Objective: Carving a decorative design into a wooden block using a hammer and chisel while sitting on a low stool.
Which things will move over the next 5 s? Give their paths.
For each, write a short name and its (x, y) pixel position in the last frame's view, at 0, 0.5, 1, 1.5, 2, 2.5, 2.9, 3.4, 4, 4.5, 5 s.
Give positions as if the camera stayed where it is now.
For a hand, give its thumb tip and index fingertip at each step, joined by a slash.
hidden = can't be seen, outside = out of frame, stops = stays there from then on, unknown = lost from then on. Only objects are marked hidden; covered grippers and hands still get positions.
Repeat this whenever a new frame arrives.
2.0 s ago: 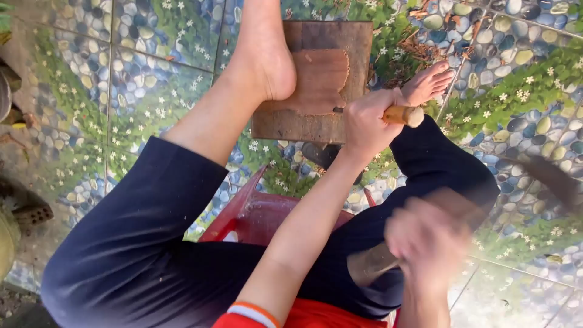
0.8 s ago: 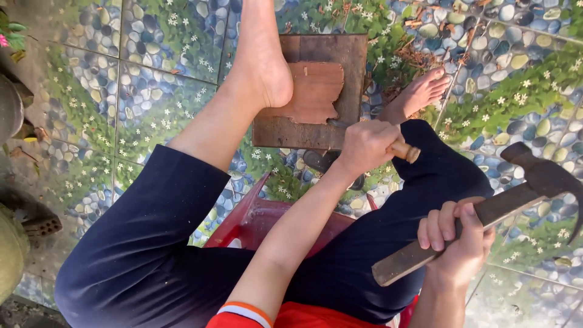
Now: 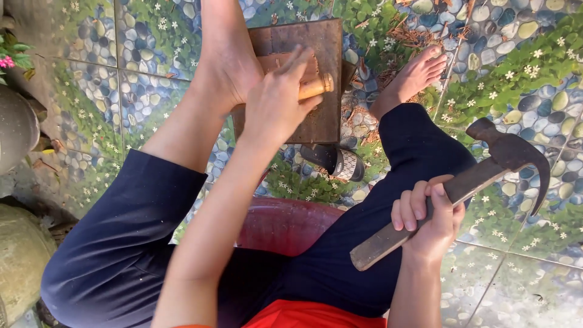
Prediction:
claw hammer: (451, 191) (463, 188) (445, 183) (392, 197) (505, 248) (513, 247) (511, 247) (507, 242) (507, 238) (527, 248) (512, 237)
wooden-handled chisel: (287, 96) (266, 92) (259, 86) (299, 198) (293, 232) (282, 248) (290, 281) (290, 289) (288, 227) (292, 253) (305, 293)
carved wooden block: (278, 71) (283, 81) (285, 68) (357, 144) (445, 171) (455, 180) (445, 193) (443, 194) (449, 161) (474, 191) (459, 207)
left hand: (312, 99)/(308, 52) (297, 120)/(296, 45) (296, 126)/(294, 43) (339, 282)/(349, 93) (356, 248)/(346, 203) (336, 239)/(341, 227) (341, 281)/(321, 255) (331, 273)/(320, 260) (308, 208)/(311, 218) (354, 252)/(357, 228) (356, 277)/(353, 267)
right hand: (433, 186)/(428, 201) (441, 183)/(437, 196) (425, 175)/(425, 184) (407, 202)/(366, 177) (486, 260)/(487, 224) (508, 259)/(517, 225) (500, 258)/(500, 226) (499, 251)/(503, 225) (506, 234)/(509, 207) (536, 259)/(533, 207) (518, 252)/(512, 203)

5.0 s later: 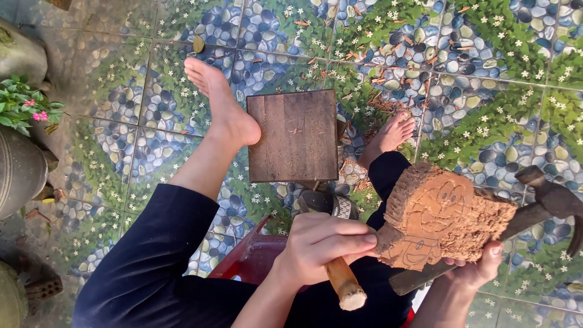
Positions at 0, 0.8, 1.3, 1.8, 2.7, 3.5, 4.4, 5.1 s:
claw hammer: (487, 237) (489, 235) (479, 234) (484, 222) (452, 207) (441, 208) (454, 205) (450, 205)
wooden-handled chisel: (335, 267) (321, 222) (329, 241) (308, 246) (288, 172) (285, 175) (283, 149) (287, 115)
carved wooden block: (444, 219) (437, 210) (416, 200) (367, 196) (309, 128) (285, 130) (278, 166) (291, 128)
left hand: (374, 250)/(371, 241) (349, 207)/(363, 198) (377, 230)/(361, 214) (353, 227)/(335, 203) (297, 149)/(290, 161) (303, 156)/(303, 171) (319, 144)/(291, 158) (310, 94)/(296, 124)
right hand: (494, 246)/(482, 212) (491, 243)/(479, 210) (467, 238)/(460, 212) (460, 207)/(464, 207) (442, 203)/(440, 188) (434, 203)/(432, 187) (440, 199)/(439, 188) (446, 203)/(439, 192)

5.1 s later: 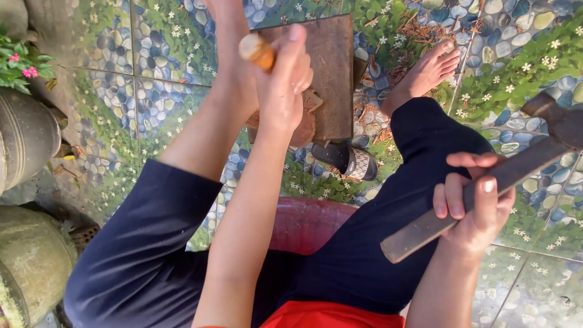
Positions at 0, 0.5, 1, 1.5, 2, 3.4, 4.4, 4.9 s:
claw hammer: (492, 184) (492, 177) (491, 182) (499, 185) (497, 186) (491, 182) (429, 197) (415, 227)
wooden-handled chisel: (271, 67) (304, 61) (320, 52) (312, 38) (311, 41) (337, 69) (358, 87) (358, 95)
left hand: (301, 33)/(286, 78) (340, 46)/(324, 59) (348, 38)/(352, 42) (333, 16)/(327, 14) (335, 14)/(313, 57) (377, 58)/(341, 76) (385, 88)/(376, 102) (380, 102)/(370, 111)
right hand: (487, 182)/(478, 165) (493, 182)/(484, 165) (501, 184)/(490, 161) (508, 186)/(492, 169) (504, 186)/(492, 171) (498, 186)/(487, 170) (430, 173)/(423, 214) (432, 183)/(431, 212)

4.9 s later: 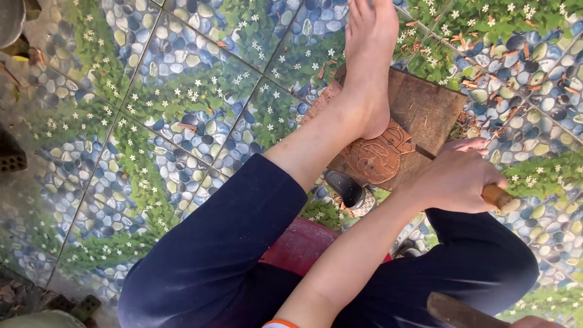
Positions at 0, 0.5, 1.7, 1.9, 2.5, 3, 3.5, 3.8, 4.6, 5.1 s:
claw hammer: (474, 315) (519, 312) (546, 257) (547, 257) (541, 254) (546, 267) (511, 240) (483, 224) (491, 228) (493, 231)
wooden-handled chisel: (469, 180) (477, 207) (468, 186) (470, 186) (356, 195) (357, 164) (363, 128) (368, 129) (355, 150) (351, 153)
carved wooden block: (363, 144) (363, 144) (363, 144) (363, 144) (363, 141) (390, 118) (426, 125) (425, 133) (422, 135) (419, 134)
left hand: (491, 199)/(478, 203) (508, 229)/(478, 220) (517, 195)/(486, 200) (517, 194)/(489, 199) (390, 187)/(352, 152) (382, 177)/(377, 129) (374, 133)/(413, 117) (379, 142)/(415, 122) (377, 168)/(401, 134) (368, 153)/(400, 139)
right hand: (510, 288)/(491, 307) (535, 304)/(518, 314) (530, 246)/(518, 258) (529, 246)/(518, 258) (524, 240)/(514, 249) (539, 246)/(522, 261) (498, 226)/(493, 232) (468, 212)/(465, 220) (477, 216)/(473, 223) (479, 217)/(475, 227)

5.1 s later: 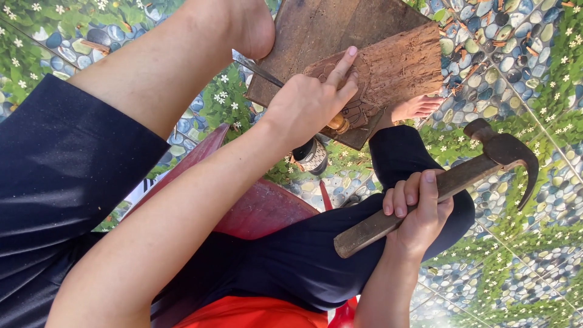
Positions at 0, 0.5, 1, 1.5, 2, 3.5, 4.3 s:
claw hammer: (441, 189) (442, 189) (442, 190) (435, 189) (444, 198) (448, 201) (465, 259)
wooden-handled chisel: (296, 93) (293, 88) (308, 81) (353, 51) (311, 44) (434, 120) (416, 144)
carved wooden block: (378, 75) (380, 75) (377, 76) (381, 79) (354, 22) (338, 41) (338, 41)
left hand: (316, 95)/(355, 79) (311, 93)/(355, 77) (323, 91)/(344, 86) (365, 79)/(367, 74) (343, 55)/(350, 29) (483, 120)/(444, 137) (466, 146)/(434, 156)
right hand: (429, 173)/(422, 184) (430, 175)/(424, 185) (432, 176)/(421, 200) (428, 175)/(419, 198) (436, 178)/(432, 189) (440, 186)/(427, 191) (454, 251)/(427, 250)

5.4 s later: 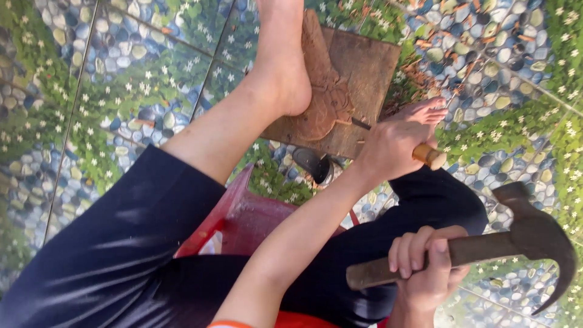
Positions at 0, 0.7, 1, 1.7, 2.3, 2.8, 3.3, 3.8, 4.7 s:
claw hammer: (469, 250) (465, 255) (467, 253) (467, 250) (467, 251) (466, 251) (460, 255) (426, 229) (462, 256)
wooden-handled chisel: (401, 141) (399, 151) (402, 148) (403, 144) (401, 149) (401, 145) (402, 146) (398, 139) (402, 153)
left hand: (430, 142)/(424, 148) (433, 159)/(424, 159) (438, 155)/(429, 152) (438, 153)/(431, 151) (432, 153)/(426, 152) (431, 146)/(427, 147) (428, 149)/(429, 148) (428, 150)/(429, 151) (435, 159)/(426, 154)
right hand: (437, 241)/(428, 250) (434, 246)/(424, 256) (437, 245)/(428, 255) (437, 242)/(429, 255) (439, 240)/(430, 253) (435, 241)/(426, 254) (425, 241)/(422, 253) (405, 224)/(403, 238) (429, 243)/(422, 255)

